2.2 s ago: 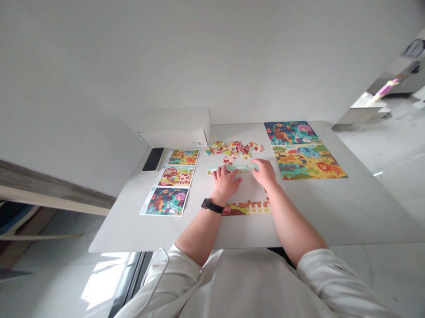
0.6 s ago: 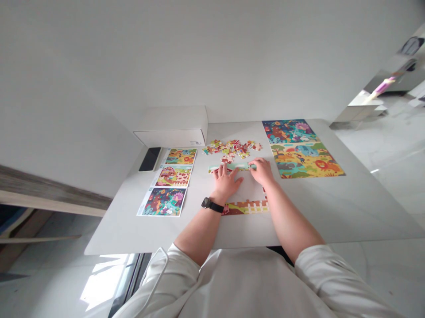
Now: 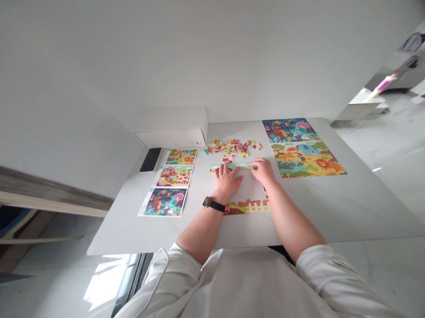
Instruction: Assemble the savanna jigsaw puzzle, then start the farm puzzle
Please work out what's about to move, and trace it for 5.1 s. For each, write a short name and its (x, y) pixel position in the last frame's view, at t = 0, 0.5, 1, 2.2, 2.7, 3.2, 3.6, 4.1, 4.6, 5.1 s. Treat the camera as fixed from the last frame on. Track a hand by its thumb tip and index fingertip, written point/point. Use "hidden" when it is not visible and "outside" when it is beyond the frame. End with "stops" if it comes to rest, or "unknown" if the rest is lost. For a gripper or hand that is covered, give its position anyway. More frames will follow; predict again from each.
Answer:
pale green sky puzzle piece: (253, 166) (264, 165) stops
left hand: (241, 177)/(238, 167) (241, 177)/(238, 167) (240, 176)/(238, 167) (202, 171)/(203, 178) (204, 172)/(203, 178) (210, 164)/(209, 161) (221, 160)/(221, 157) (221, 161)/(218, 158) (216, 153)/(213, 152) (213, 154)/(211, 151)
right hand: (252, 167)/(248, 166) (267, 163)/(259, 152) (272, 171)/(263, 166) (274, 167)/(270, 165) (278, 161)/(273, 169) (277, 159)/(274, 158) (277, 159)/(273, 159) stops

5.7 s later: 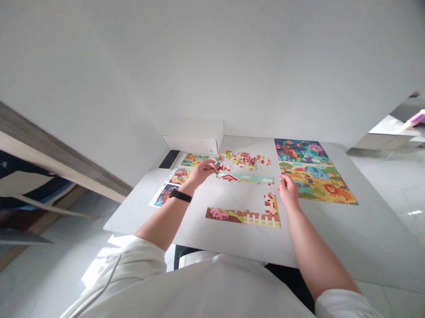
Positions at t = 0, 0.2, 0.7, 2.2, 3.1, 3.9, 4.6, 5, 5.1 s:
red barn wall puzzle piece: (217, 167) (216, 172) (215, 180) (217, 185) (218, 189) stops
left hand: (214, 172)/(215, 163) (211, 175)/(212, 165) (211, 181)/(208, 173) (213, 189)/(215, 182) (214, 193)/(215, 185) (214, 190)/(215, 184) (205, 169)/(209, 171) (210, 170)/(211, 170) (210, 170)/(211, 170)
right hand: (280, 178)/(277, 176) (281, 179)/(278, 177) (284, 181)/(282, 180) (283, 182)/(281, 181) (280, 186)/(275, 182) (278, 189)/(268, 182) (283, 180)/(275, 187) (278, 181)/(277, 176) (276, 178)/(274, 175)

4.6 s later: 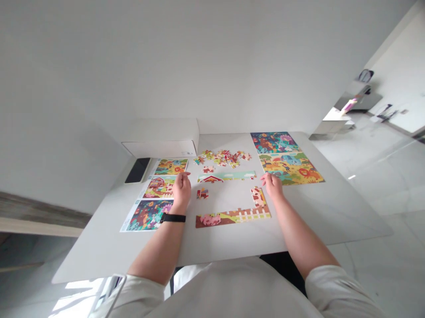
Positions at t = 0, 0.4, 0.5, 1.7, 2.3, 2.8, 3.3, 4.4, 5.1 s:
red barn window puzzle piece: hidden hidden hidden (222, 151) (211, 164) (208, 174) (215, 178) (221, 175) (205, 183)
left hand: (187, 175)/(191, 176) (192, 176)/(193, 175) (192, 175)/(193, 175) (195, 176)/(196, 175) (201, 175)/(200, 176) (209, 179)/(207, 180) (213, 182)/(211, 184) (201, 197)/(201, 195) (200, 189)/(201, 182)
right hand: (267, 172)/(260, 180) (262, 174)/(260, 170) (260, 172)/(257, 169) (222, 155)/(216, 144) (212, 170)/(206, 157) (218, 181)/(217, 168) (219, 185)/(219, 174) (224, 183)/(224, 174) (208, 187)/(207, 178)

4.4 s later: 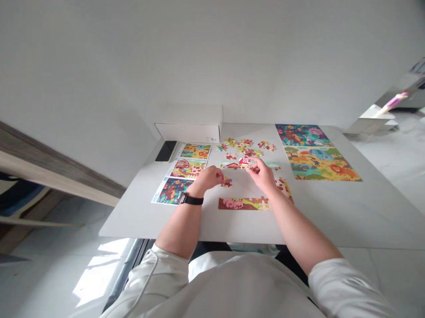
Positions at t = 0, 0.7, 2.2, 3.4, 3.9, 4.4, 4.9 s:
red barn window puzzle piece: (245, 162) (227, 169) (226, 176) (225, 176) (225, 175) stops
left hand: (222, 181)/(222, 180) (222, 173)/(224, 167) (219, 174)/(226, 168) (223, 173)/(225, 168) (224, 171)/(224, 169) (218, 159)/(218, 168) (215, 160)/(217, 166)
right hand: (247, 170)/(247, 161) (230, 173)/(229, 164) (231, 181)/(229, 178) (228, 185)/(225, 181) (228, 184)/(224, 182) (257, 155)/(253, 155) (286, 157)/(283, 167)

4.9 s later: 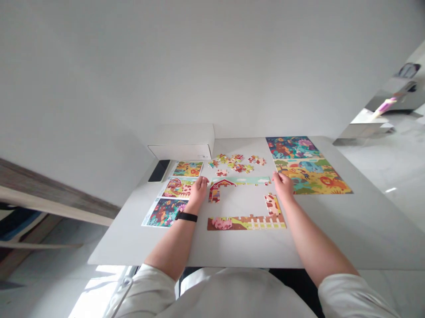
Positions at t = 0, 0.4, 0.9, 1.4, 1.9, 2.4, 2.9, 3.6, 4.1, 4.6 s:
yellow-green puzzle piece: hidden hidden hidden (222, 158) (222, 158) (219, 160) (247, 180) (261, 182) (264, 184) (268, 187)
left hand: (205, 178)/(208, 184) (208, 178)/(207, 191) (208, 171)/(209, 172) (220, 161)/(219, 156) (220, 162)/(220, 154) (219, 164)/(217, 158) (248, 180)/(239, 179) (260, 184)/(253, 180) (262, 187)/(257, 183) (263, 201)/(266, 189)
right hand: (274, 172)/(273, 182) (272, 173)/(271, 183) (275, 171)/(272, 180) (274, 169)/(270, 179) (273, 170)/(269, 180) (272, 170)/(269, 179) (272, 173)/(268, 177) (264, 180)/(264, 177) (268, 183)/(268, 179) (270, 187)/(270, 185)

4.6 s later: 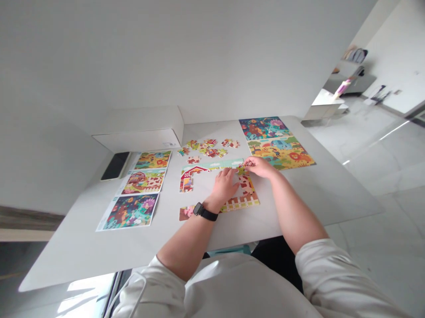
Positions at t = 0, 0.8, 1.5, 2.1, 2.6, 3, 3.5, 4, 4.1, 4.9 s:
left hand: (237, 184)/(239, 172) (251, 206)/(251, 183) (248, 204)/(248, 182) (249, 204)/(247, 181) (250, 199)/(245, 177) (243, 192)/(243, 173) (168, 163)/(171, 171) (171, 166)/(174, 175) (170, 167)/(175, 170) (172, 166)/(177, 174)
right hand: (244, 169)/(244, 167) (245, 169)/(243, 167) (244, 168)/(241, 166) (244, 168)/(240, 168) (243, 171)/(240, 169) (243, 167)/(241, 166) (251, 160)/(249, 160) (252, 160)/(250, 161) (252, 160)/(250, 161) (247, 153)/(246, 154)

